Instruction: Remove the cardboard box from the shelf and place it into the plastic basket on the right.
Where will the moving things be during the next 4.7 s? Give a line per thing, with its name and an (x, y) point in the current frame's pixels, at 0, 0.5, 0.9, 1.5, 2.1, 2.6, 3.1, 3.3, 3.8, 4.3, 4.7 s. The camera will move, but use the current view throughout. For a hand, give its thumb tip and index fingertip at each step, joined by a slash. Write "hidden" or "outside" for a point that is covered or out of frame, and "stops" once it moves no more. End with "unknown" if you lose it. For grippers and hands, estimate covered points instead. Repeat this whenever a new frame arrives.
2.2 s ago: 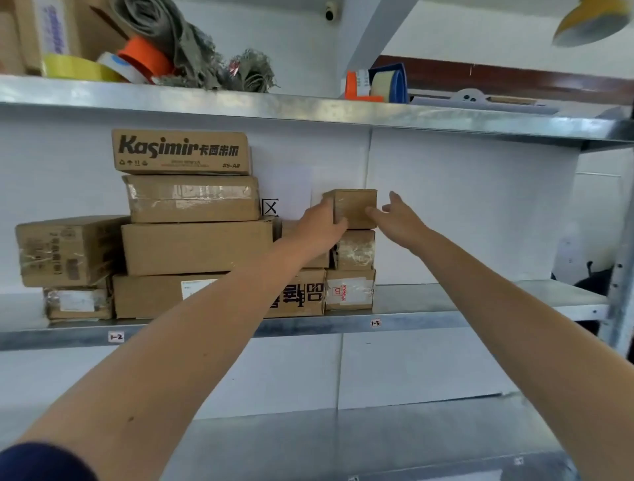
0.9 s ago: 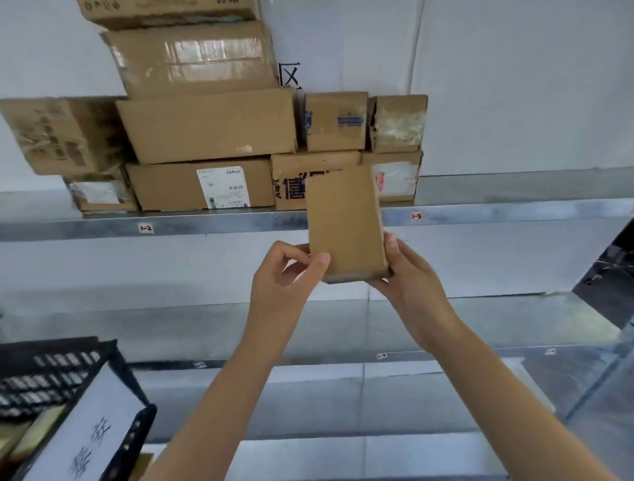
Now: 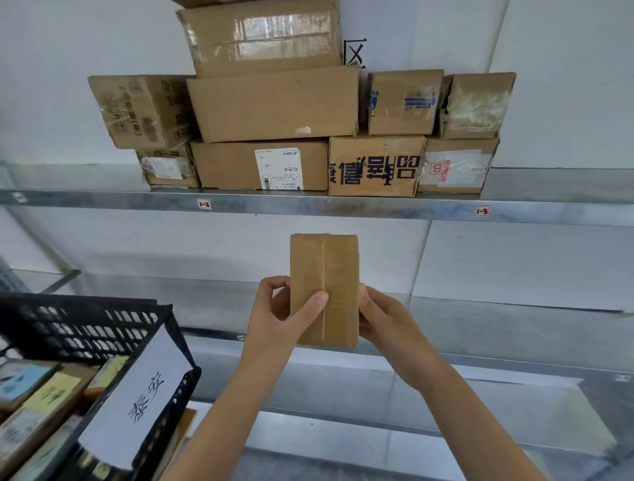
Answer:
small cardboard box with yellow note: (325, 290) (305, 296) (205, 313) outside outside outside outside stops
left hand: (323, 292)/(299, 280) (261, 290)/(270, 288) (150, 322)/(163, 317) outside outside outside outside outside outside (138, 283)/(119, 254) (258, 216)/(249, 183)
right hand: (356, 287)/(335, 288) (314, 301)/(328, 293) (210, 312)/(218, 303) outside outside outside outside outside outside (146, 274)/(145, 245) (259, 217)/(258, 183)

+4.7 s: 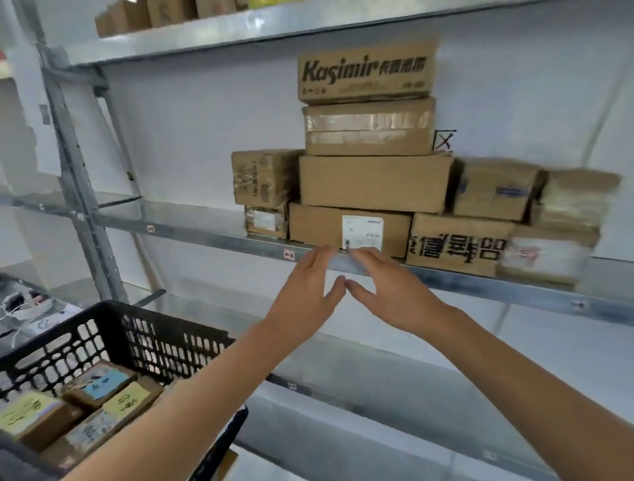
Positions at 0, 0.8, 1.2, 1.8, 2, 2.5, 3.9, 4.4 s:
small cardboard box with green note: (578, 198) (578, 198) (579, 194) (630, 200) (593, 233) (513, 260) (348, 288) (206, 317)
left hand: (344, 278)/(339, 247) (569, 227)/(552, 205) (584, 209)/(556, 195) (562, 223)/(557, 245) (542, 247)/(533, 277) (482, 277)/(468, 265) (312, 297)/(310, 275) (182, 315)/(190, 308)
right hand: (343, 279)/(345, 247) (592, 198)/(599, 185) (610, 184)/(604, 182) outside outside/(619, 267) (555, 273)/(520, 258) (363, 287)/(360, 265) (223, 311)/(230, 286)

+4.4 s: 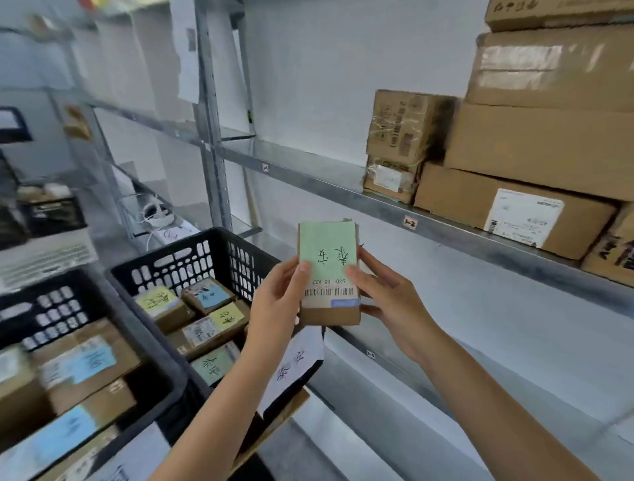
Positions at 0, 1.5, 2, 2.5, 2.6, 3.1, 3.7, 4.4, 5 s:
small cardboard box with green note: (329, 273) (199, 272) (195, 282) (191, 284) (191, 284) (191, 284) (191, 284) hidden hidden
left hand: (305, 265)/(310, 259) (173, 271)/(168, 263) (181, 269)/(172, 263) (173, 260)/(168, 253) (171, 259)/(165, 249) (183, 278)/(178, 256) (398, 274)/(396, 239) outside outside
right hand: (347, 271)/(350, 245) (205, 265)/(206, 266) (199, 273)/(201, 274) (198, 243)/(200, 235) (202, 243)/(204, 231) (206, 271)/(216, 247) (425, 270)/(446, 236) outside outside

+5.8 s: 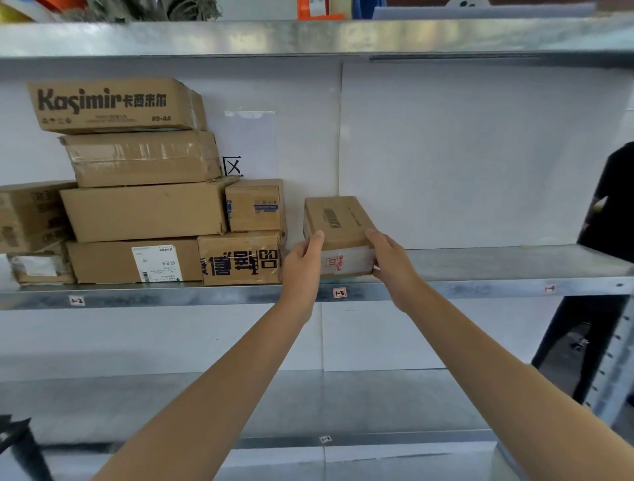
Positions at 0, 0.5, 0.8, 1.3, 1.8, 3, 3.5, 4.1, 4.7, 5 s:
cardboard box with red-and-white tape and blue note: (340, 235) (366, 261) (359, 271) (359, 282) (357, 280) (258, 365) outside outside outside outside
left hand: (316, 231)/(323, 238) (338, 278)/(336, 266) (321, 285)/(320, 264) (356, 300)/(323, 279) (358, 303)/(322, 272) (214, 363)/(225, 352) outside outside outside outside
right hand: (367, 231)/(358, 236) (408, 271)/(384, 268) (396, 278)/(370, 278) (381, 278)/(377, 267) (386, 274)/(359, 267) (267, 366)/(266, 366) outside outside outside outside

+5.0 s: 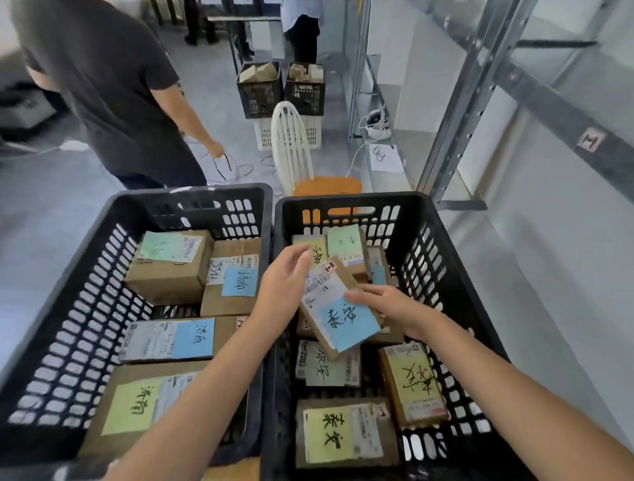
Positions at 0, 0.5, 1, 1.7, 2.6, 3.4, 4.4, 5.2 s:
cardboard box with red-and-white tape and blue note: (339, 306) (340, 372) (330, 367) (331, 380) stops
left hand: (307, 252)/(311, 245) (301, 250)/(304, 240) (305, 257)/(305, 246) (333, 275)/(334, 250) unknown
right hand: (344, 299)/(343, 293) (338, 353)/(324, 331) (323, 342)/(318, 332) (366, 275)/(364, 253) unknown

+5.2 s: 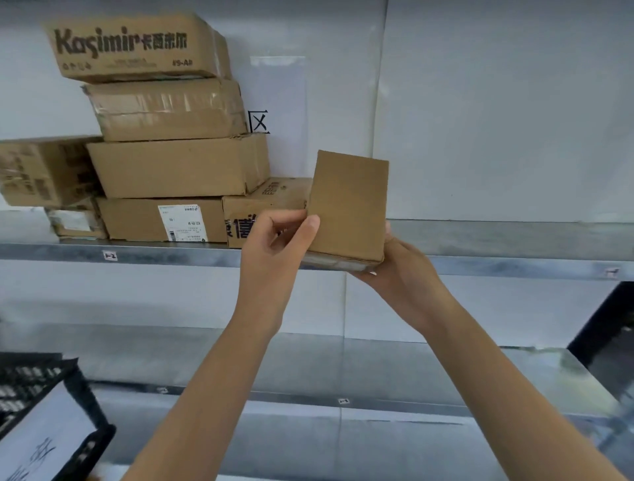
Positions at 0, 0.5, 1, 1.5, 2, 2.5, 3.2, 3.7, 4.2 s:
cardboard box with blue-printed tape and blue note: (346, 210) (371, 226) (346, 230) (328, 237) (276, 291) (31, 362) outside outside outside
left hand: (315, 221)/(308, 218) (337, 237)/(335, 217) (338, 247)/(319, 228) (287, 242)/(296, 244) (247, 300)/(241, 293) outside outside outside outside
right hand: (380, 223)/(349, 226) (414, 223)/(389, 227) (376, 231)/(343, 235) (358, 239)/(358, 236) (294, 298)/(301, 271) (47, 359)/(56, 349) outside outside outside

